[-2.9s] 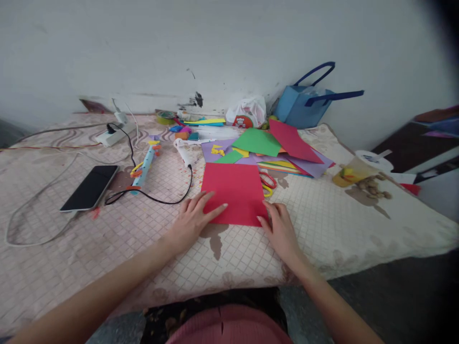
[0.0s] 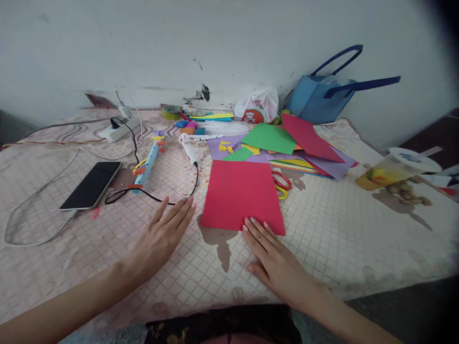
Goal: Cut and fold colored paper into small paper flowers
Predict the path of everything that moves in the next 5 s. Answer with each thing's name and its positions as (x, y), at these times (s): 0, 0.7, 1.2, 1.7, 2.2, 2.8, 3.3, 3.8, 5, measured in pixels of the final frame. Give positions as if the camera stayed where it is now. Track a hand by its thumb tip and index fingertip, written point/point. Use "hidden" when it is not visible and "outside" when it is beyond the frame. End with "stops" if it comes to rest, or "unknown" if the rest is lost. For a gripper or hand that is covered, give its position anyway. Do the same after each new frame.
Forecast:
scissors with red and yellow handles: (280, 183) (280, 183) (280, 183) (280, 183) (280, 183) (280, 183) (300, 197) (324, 213) (340, 249)
left hand: (178, 227)/(201, 208) (210, 256)/(219, 218) (220, 221)/(228, 192) (222, 209)/(246, 193) (230, 210)/(248, 189) (247, 229)/(260, 210) (247, 227)/(258, 205) (261, 246)/(273, 220) (260, 217)/(256, 212)
right hand: (249, 263)/(241, 232) (287, 257)/(274, 231) (250, 200)/(241, 195) (251, 177)/(248, 180) (276, 162)/(276, 171) (274, 189)/(275, 178) unknown

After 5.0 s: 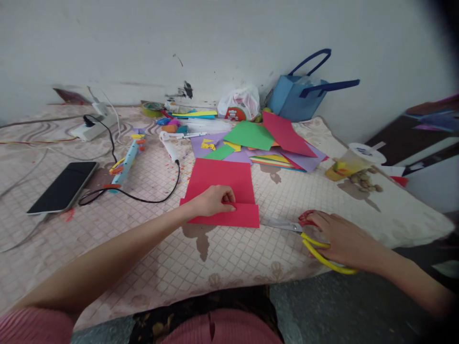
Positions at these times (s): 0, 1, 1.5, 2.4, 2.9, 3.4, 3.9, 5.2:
scissors with red and yellow handles: (305, 233) (292, 238) (290, 238) (286, 238) (285, 237) (281, 233) (281, 231) (272, 228)
left hand: (236, 209)/(233, 205) (238, 223)/(256, 219) (238, 223)/(257, 219) (238, 223)/(257, 219) (238, 222)/(257, 219) (242, 218)/(258, 214) (241, 219)/(258, 214) unknown
right hand: (307, 246)/(302, 226) (298, 250)/(293, 233) (295, 250)/(297, 237) (292, 250)/(295, 237) (293, 249)/(294, 236) (289, 243)/(291, 232) (291, 241)/(291, 230) (286, 238)/(284, 225)

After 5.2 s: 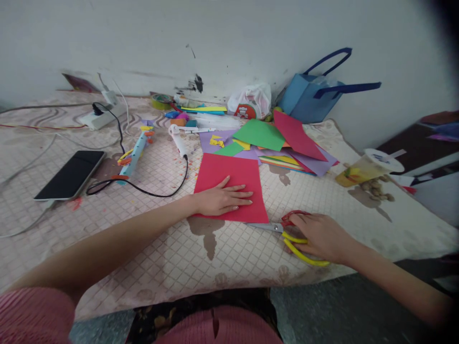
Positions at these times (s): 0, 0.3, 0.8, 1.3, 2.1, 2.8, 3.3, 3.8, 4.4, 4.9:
scissors with red and yellow handles: (286, 231) (287, 231) (282, 231) (282, 230) (279, 230) (276, 228) (270, 228) (270, 227) (267, 226) (266, 225)
right hand: (294, 242)/(293, 229) (295, 238)/(295, 228) (286, 242)/(288, 227) (287, 239)/(288, 226) (285, 239)/(285, 226) (283, 235)/(283, 224) (277, 237)/(277, 223) (277, 234)/(277, 223) (274, 233)/(276, 223) (271, 234)/(274, 222)

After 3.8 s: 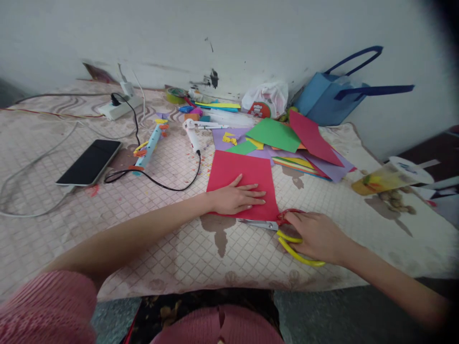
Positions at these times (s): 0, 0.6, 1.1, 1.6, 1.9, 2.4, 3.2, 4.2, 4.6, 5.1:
scissors with red and yellow handles: (280, 229) (278, 228) (277, 227) (273, 226) (273, 226) (268, 224) stops
left hand: (252, 207)/(268, 205) (252, 207)/(270, 204) (234, 201)/(251, 198) (234, 200)/(251, 198) (234, 200)/(251, 198) (234, 201)/(252, 198) (230, 210)/(249, 203) (228, 215)/(246, 208) (228, 215)/(246, 208) (222, 201)/(240, 197)
right hand: (288, 238)/(289, 227) (284, 236)/(287, 226) (282, 236)/(285, 225) (278, 234)/(281, 223) (278, 234)/(281, 223) (270, 233)/(276, 222) (274, 234)/(277, 224) (274, 232)/(278, 223) (269, 232)/(273, 222) (271, 232)/(274, 222)

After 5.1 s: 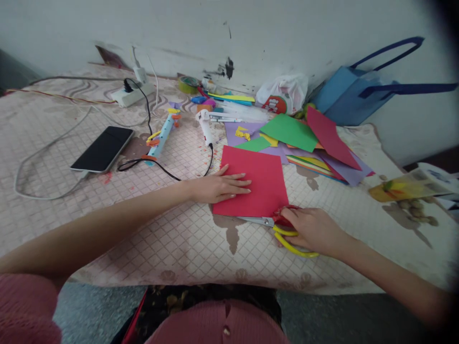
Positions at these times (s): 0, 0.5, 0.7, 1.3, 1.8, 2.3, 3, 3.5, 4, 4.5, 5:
red paper strip: hidden hidden hidden hidden hidden hidden hidden (243, 206) (255, 208) (256, 206) (254, 201)
scissors with red and yellow handles: (276, 226) (272, 224) (272, 224) (267, 223) (262, 222) (258, 221) (254, 220) (251, 227) (317, 189) (287, 166) hidden
right hand: (283, 232)/(286, 222) (279, 231)/(283, 221) (280, 230)/(283, 221) (277, 230)/(279, 220) (271, 229)/(274, 218) (268, 230)/(270, 217) (264, 228)/(266, 215) (262, 234)/(263, 222) (302, 187)/(308, 186) (279, 167)/(282, 165) unknown

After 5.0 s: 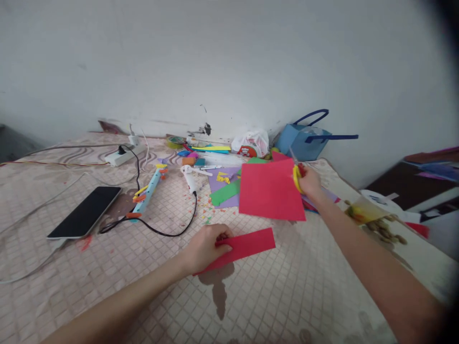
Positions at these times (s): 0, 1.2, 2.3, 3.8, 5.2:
red paper strip: (237, 248) (218, 234) (255, 216) (234, 219) (239, 214)
left hand: (228, 247)/(233, 245) (220, 229)/(217, 226) (215, 217)/(210, 221) (218, 220)/(215, 222) (214, 219)/(213, 218)

